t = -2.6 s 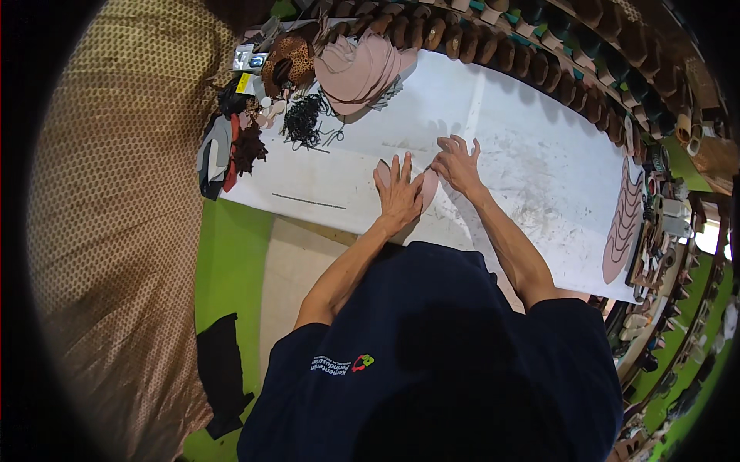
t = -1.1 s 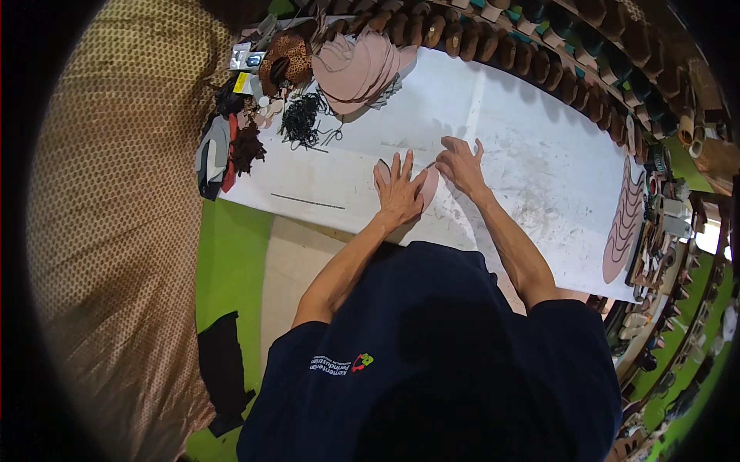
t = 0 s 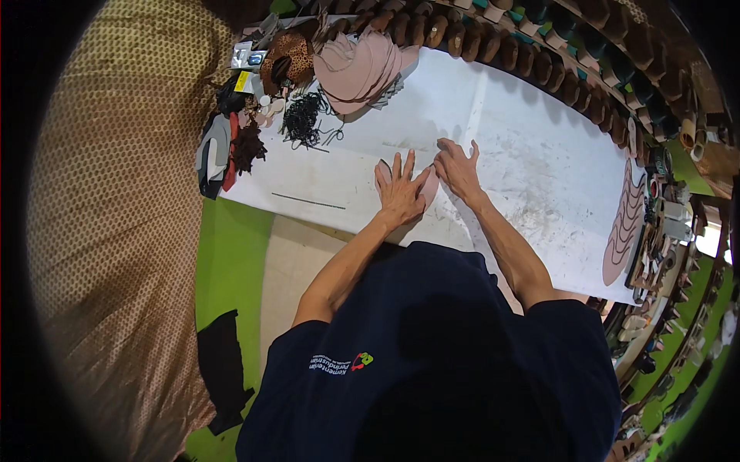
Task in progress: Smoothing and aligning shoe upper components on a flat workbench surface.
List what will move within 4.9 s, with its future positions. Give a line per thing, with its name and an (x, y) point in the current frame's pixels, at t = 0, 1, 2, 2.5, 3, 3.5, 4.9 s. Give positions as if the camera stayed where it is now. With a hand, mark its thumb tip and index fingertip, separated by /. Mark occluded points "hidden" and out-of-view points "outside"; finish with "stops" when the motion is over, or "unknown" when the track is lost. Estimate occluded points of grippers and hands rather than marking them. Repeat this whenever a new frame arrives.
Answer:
pink U-shaped shoe upper: (428, 192) (412, 205) (395, 205) (391, 200) (403, 201) (404, 200) (543, 284)
thin black trim strip: (424, 170) (407, 190) (395, 183) (394, 170) (405, 187) (405, 188) (543, 276)
left hand: (419, 198)/(428, 170) (397, 200)/(391, 173) (381, 184)/(383, 159) (384, 184)/(387, 159) (385, 194)/(372, 164) (383, 176)/(379, 172) (524, 271)/(515, 265)
right hand: (437, 163)/(438, 160) (438, 177)/(431, 165) (404, 206)/(397, 189) (394, 196)/(393, 180) (432, 193)/(446, 187) (438, 190)/(441, 192) (569, 278)/(572, 275)

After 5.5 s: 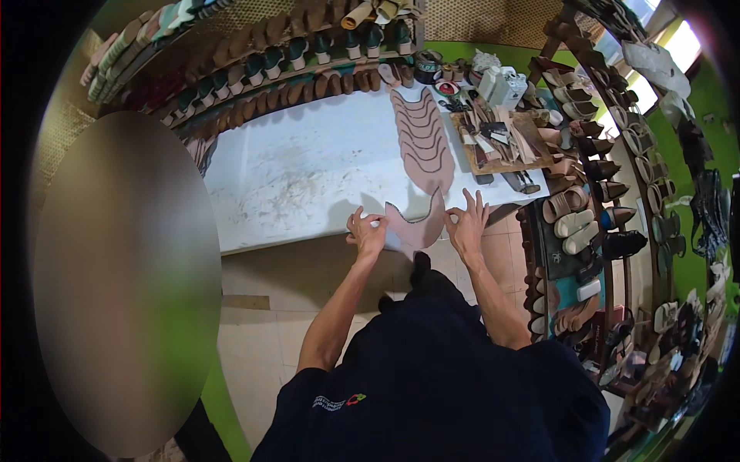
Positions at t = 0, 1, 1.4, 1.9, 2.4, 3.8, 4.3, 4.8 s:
pink U-shaped shoe upper: (416, 233) (435, 194) (435, 195) (432, 193) (434, 195) (428, 189) stops
thin black trim strip: (414, 221) (428, 190) (428, 192) (427, 190) (428, 191) hidden hidden hidden
left hand: (388, 220)/(385, 220) (402, 187)/(399, 188) (402, 187)/(400, 188) (400, 186)/(394, 184) (418, 208)/(412, 195) (250, 271)/(227, 262) (214, 260)/(197, 250) (194, 242)/(182, 229)
right hand: (445, 215)/(449, 213) (455, 184)/(456, 184) (453, 184)/(456, 184) (442, 192)/(444, 183) (438, 206)/(442, 194) (266, 250)/(266, 244) (217, 204)/(217, 202) (197, 182)/(196, 181)

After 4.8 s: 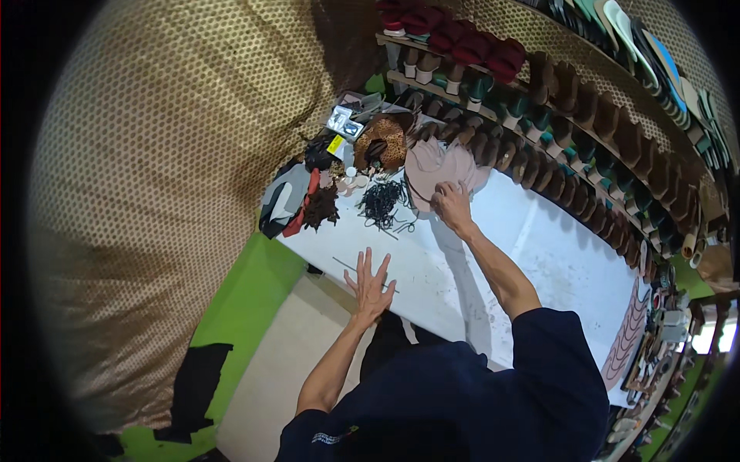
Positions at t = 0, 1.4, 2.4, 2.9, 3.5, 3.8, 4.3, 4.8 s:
pink U-shaped shoe upper: (439, 177) (465, 105) (452, 293) (449, 291) (449, 291) (449, 291) (449, 291) (444, 287)
thin black trim strip: (350, 268) (350, 268) (350, 268) (365, 276) (369, 275) (414, 279) (455, 299) (451, 281)
left hand: (395, 284)/(388, 256) (431, 224)/(442, 193) (331, 264)/(331, 252) (335, 263)/(336, 257) (339, 260)/(338, 257) (388, 249)/(391, 247) (436, 265)/(439, 265) (438, 256)/(447, 253)
right hand: (436, 204)/(435, 201) (480, 105)/(486, 103) (436, 308)/(438, 306) (400, 296)/(403, 294) (406, 295)/(409, 293) (441, 313)/(444, 312) (466, 339)/(467, 340) (450, 290)/(453, 288)

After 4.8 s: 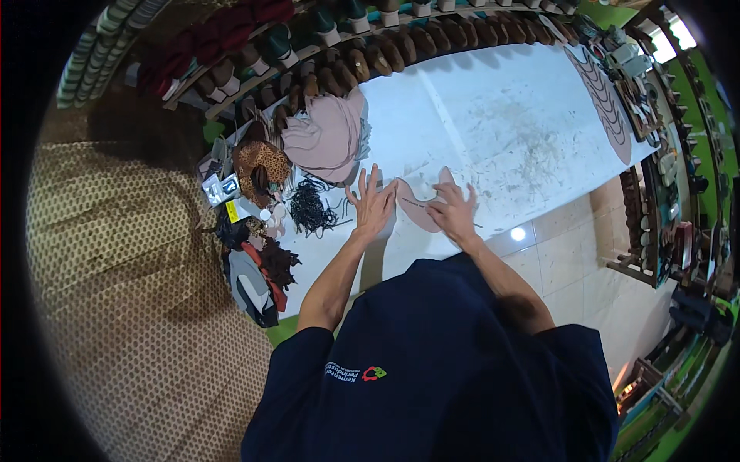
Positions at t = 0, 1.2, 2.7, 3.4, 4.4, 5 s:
thin black trim strip: (423, 206) (397, 179) (422, 193) (419, 195) stops
right hand: (430, 209)/(431, 205) (404, 183)/(406, 183) (417, 194)/(421, 195) stops

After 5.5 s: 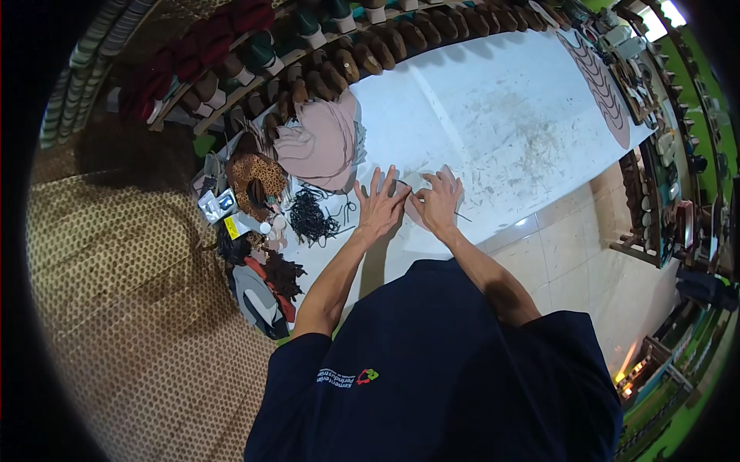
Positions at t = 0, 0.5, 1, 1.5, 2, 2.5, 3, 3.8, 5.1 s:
pink U-shaped shoe upper: (416, 214) (422, 215) (418, 214) (416, 213) (416, 214) (417, 215) (430, 216) stops
thin black trim strip: (419, 199) (422, 200) (420, 201) (418, 201) (418, 201) (418, 202) (428, 210) (429, 206) (429, 200)
left hand: (399, 203)/(410, 189) (402, 204)/(409, 189) (401, 204)/(410, 188) (401, 203)/(411, 186) (399, 209)/(413, 194) (401, 210)/(415, 198) (407, 211)/(415, 198) (406, 212)/(416, 198) (404, 218)/(418, 198)
right hand: (413, 199)/(418, 198) (425, 205)/(428, 202) (423, 209)/(427, 210) (420, 210)/(425, 209) (421, 209)/(425, 208) (419, 208)/(425, 208) (439, 219)/(442, 214) (442, 213)/(445, 210) (445, 202)/(447, 201)

